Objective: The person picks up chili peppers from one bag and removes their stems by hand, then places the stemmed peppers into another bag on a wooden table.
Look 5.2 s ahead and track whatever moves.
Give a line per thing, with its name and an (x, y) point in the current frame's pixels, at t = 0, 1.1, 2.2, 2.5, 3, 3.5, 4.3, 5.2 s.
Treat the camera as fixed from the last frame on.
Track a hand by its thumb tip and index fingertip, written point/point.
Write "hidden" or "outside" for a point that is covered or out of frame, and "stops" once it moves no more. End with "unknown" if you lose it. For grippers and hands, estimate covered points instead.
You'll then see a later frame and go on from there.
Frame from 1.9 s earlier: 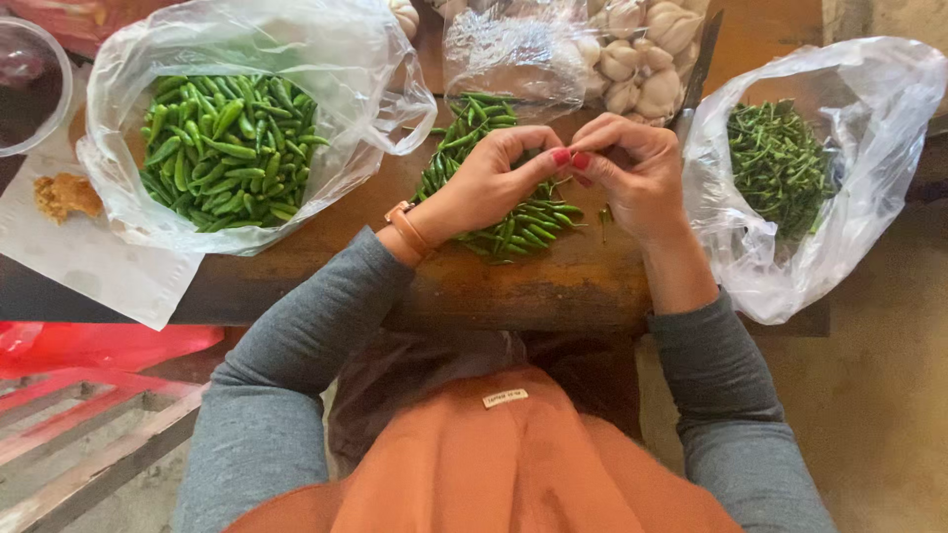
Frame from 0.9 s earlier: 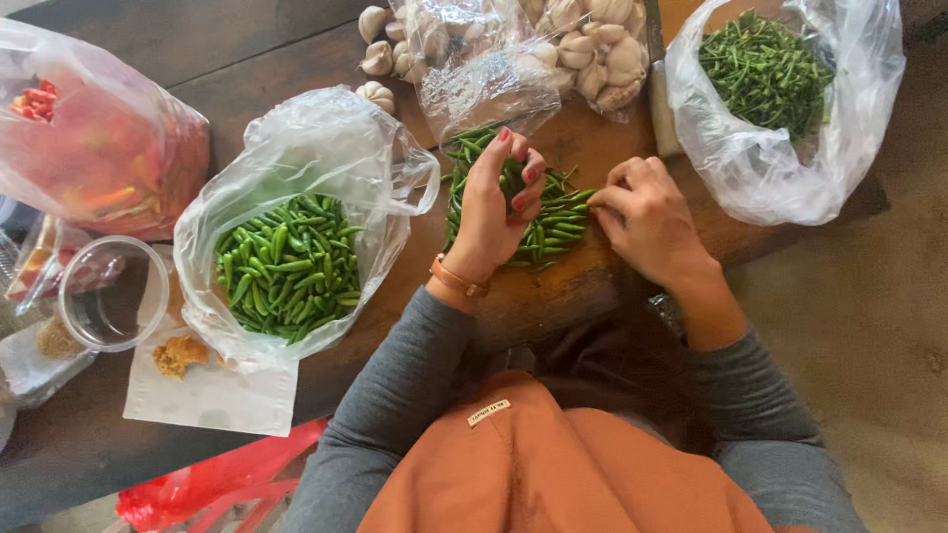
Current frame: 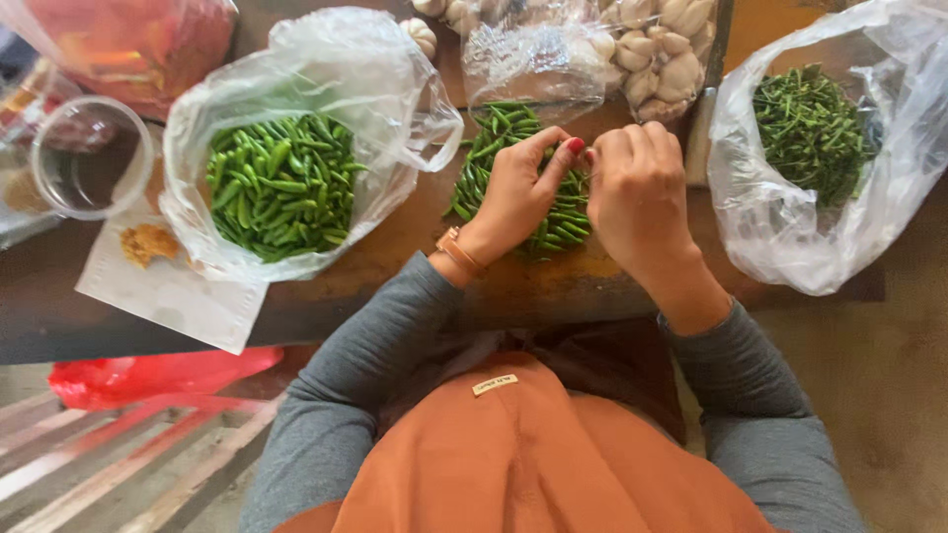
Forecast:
handful of green chili peppers: (545, 160) (536, 150) (497, 120) (511, 142) (533, 156) (531, 162) (472, 115) (516, 163)
left hand: (580, 148)/(580, 155) (565, 148)/(573, 161) (513, 97)/(521, 110) (546, 145)/(553, 152) (571, 165)/(571, 179) (570, 160)/(572, 176) (473, 72)/(515, 65) (550, 142)/(558, 174)
right hand: (590, 155)/(598, 157) (590, 160)/(591, 150) (528, 216)/(523, 200) (560, 200)/(559, 186) (589, 191)/(589, 182) (583, 175)/(584, 163) (488, 217)/(485, 198) (560, 129)/(573, 133)

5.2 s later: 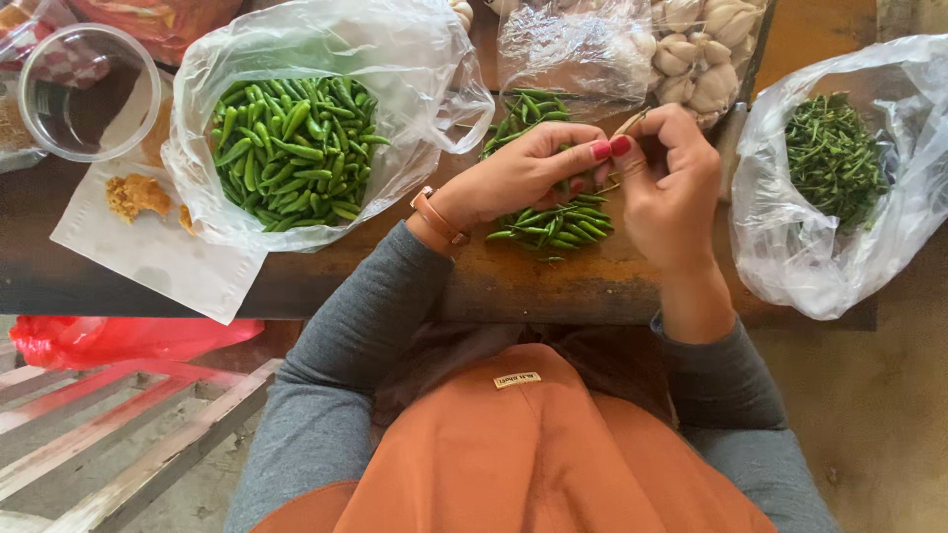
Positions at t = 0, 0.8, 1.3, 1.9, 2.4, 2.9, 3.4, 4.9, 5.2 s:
handful of green chili peppers: (563, 166) (536, 106) (555, 158) (533, 94) (554, 131) (574, 123) (536, 101) (570, 167) (553, 127)
green chili pepper: hidden hidden hidden hidden hidden hidden (773, 35) (615, 158) hidden
left hand: (603, 150)/(604, 183) (571, 95)/(572, 112) (592, 171)/(585, 168) (535, 40)/(552, 76) (600, 130)/(600, 138) (595, 145)/(593, 166) (554, 76)/(560, 94) (610, 186)/(603, 178) (596, 142)/(595, 152)
right hand: (614, 138)/(625, 143) (564, 221)/(559, 209) (599, 170)/(608, 168) (550, 200)/(555, 177) (597, 159)/(602, 148) (632, 144)/(625, 146) (742, 46)/(767, 35) (617, 165)/(621, 166) (640, 150)/(647, 150)

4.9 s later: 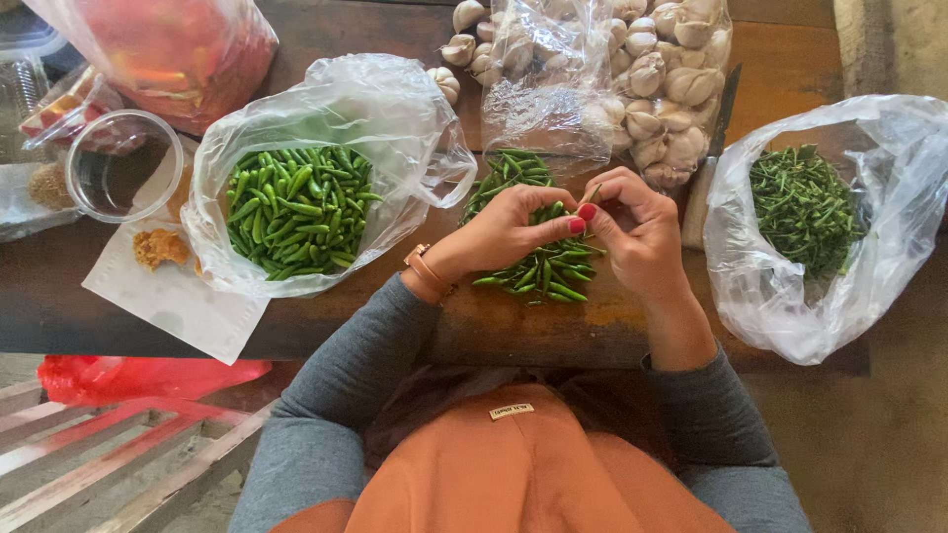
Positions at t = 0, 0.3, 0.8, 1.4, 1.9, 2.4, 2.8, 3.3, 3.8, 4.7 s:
handful of green chili peppers: (545, 213) (527, 179) (508, 169) (551, 215) (462, 191) hidden hidden hidden hidden hidden
left hand: (581, 229)/(577, 221) (565, 191)/(567, 199) (520, 149)/(523, 152) (579, 230)/(577, 216) (489, 200)/(494, 193) (310, 152)/(296, 108) (563, 226)/(560, 193) (530, 176)/(540, 161) (532, 177)/(527, 169) (554, 200)/(557, 185)
right hand: (584, 210)/(588, 211) (608, 196)/(614, 196) (580, 265)/(582, 239) (580, 208)/(591, 207) (622, 219)/(616, 204) (551, 238)/(551, 224) (573, 196)/(577, 192) (605, 230)/(600, 210) (568, 223)/(572, 216) (587, 182)/(589, 180)

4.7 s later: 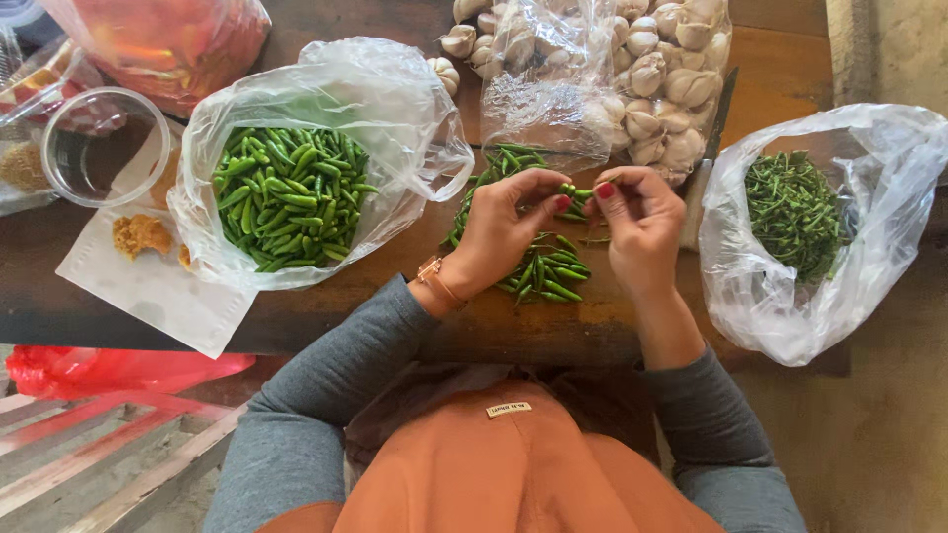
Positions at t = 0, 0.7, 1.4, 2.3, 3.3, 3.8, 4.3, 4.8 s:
small bunch of green chili peppers: hidden hidden hidden hidden (510, 163) (507, 178) (503, 196) (516, 160)
left hand: (563, 202)/(566, 187) (564, 202)/(575, 185) (464, 237)/(464, 237) (510, 228)/(507, 209) (509, 182)/(512, 172) (479, 287)/(475, 273) (536, 223)/(510, 205) (552, 193)/(515, 184)
right hand: (597, 185)/(599, 183) (596, 192)/(594, 188) (556, 248)/(562, 235) (496, 165)/(489, 141) (600, 167)/(588, 167) (507, 293)/(498, 274) (551, 237)/(551, 234) (590, 205)/(580, 219)

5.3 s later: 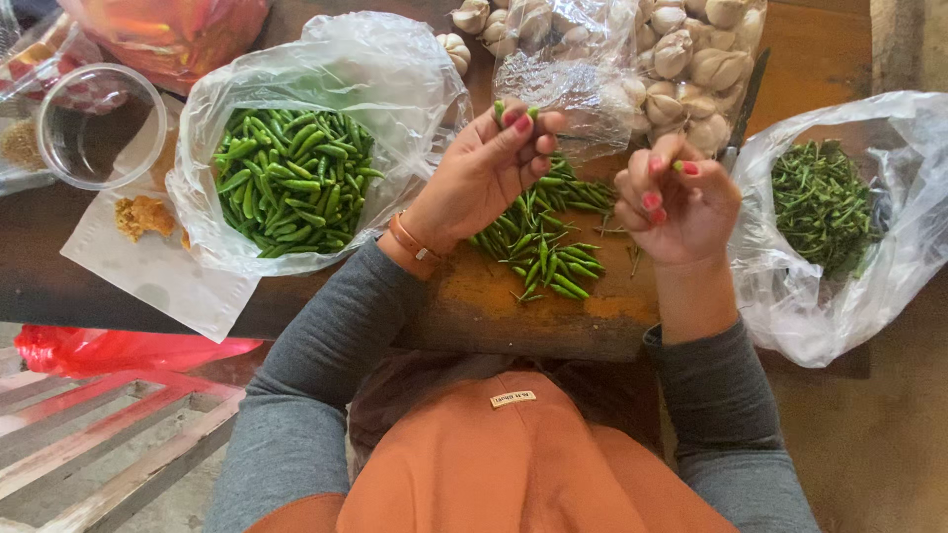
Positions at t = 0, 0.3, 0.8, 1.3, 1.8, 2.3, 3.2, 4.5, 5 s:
small bunch of green chili peppers: (514, 116) (524, 122) hidden hidden hidden hidden hidden (476, 135) (499, 155)
left hand: (520, 124)/(517, 130) (533, 128)/(557, 117) (560, 213)/(555, 197) (551, 165)/(533, 174) (564, 181)/(556, 189) (562, 172)/(570, 190) (523, 181)/(518, 174) (488, 105)/(495, 127) (529, 135)/(522, 148)
right hand: (683, 165)/(660, 176) (582, 214)/(577, 201) (562, 221)/(570, 216) (576, 199)/(580, 192) (580, 191)/(583, 184) (615, 182)/(608, 187) (517, 214)/(532, 196) (594, 163)/(579, 164) (549, 187)/(554, 177)

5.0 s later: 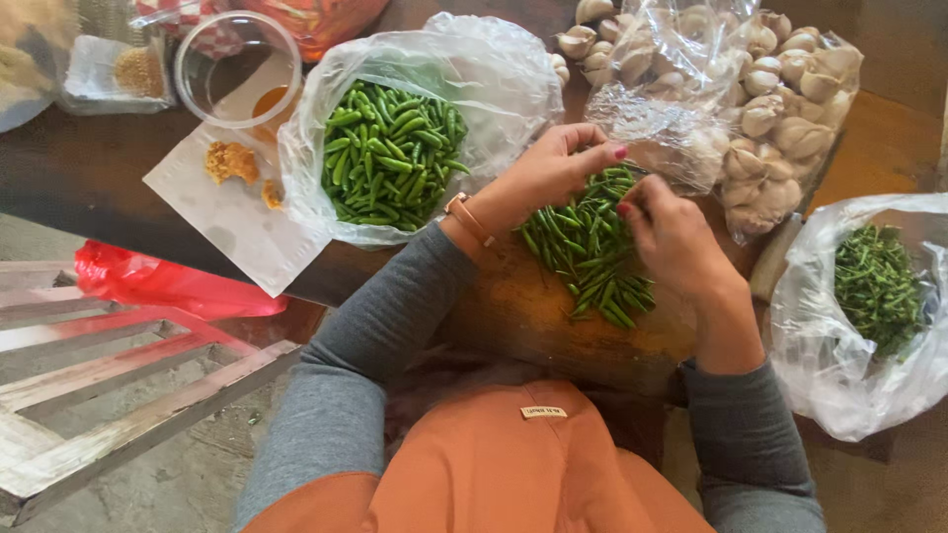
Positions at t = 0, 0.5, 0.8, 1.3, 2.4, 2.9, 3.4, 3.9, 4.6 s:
small bunch of green chili peppers: (590, 166) (604, 189) (589, 181) (562, 169) hidden hidden hidden hidden hidden
left hand: (620, 153)/(607, 164) (633, 204)/(628, 188) (625, 164)/(623, 179) (603, 184)/(591, 193) (465, 147)/(455, 139) (558, 225)/(556, 213) (604, 258)/(604, 245) (511, 243)/(518, 229) (622, 290)/(629, 272)
right hand: (624, 207)/(631, 198) (640, 184)/(644, 186) (674, 182)/(667, 182) (592, 242)/(597, 225) (726, 263)/(718, 243) (602, 238)/(591, 209) (626, 262)/(625, 255) (646, 285)/(655, 262) (641, 274)/(637, 261)

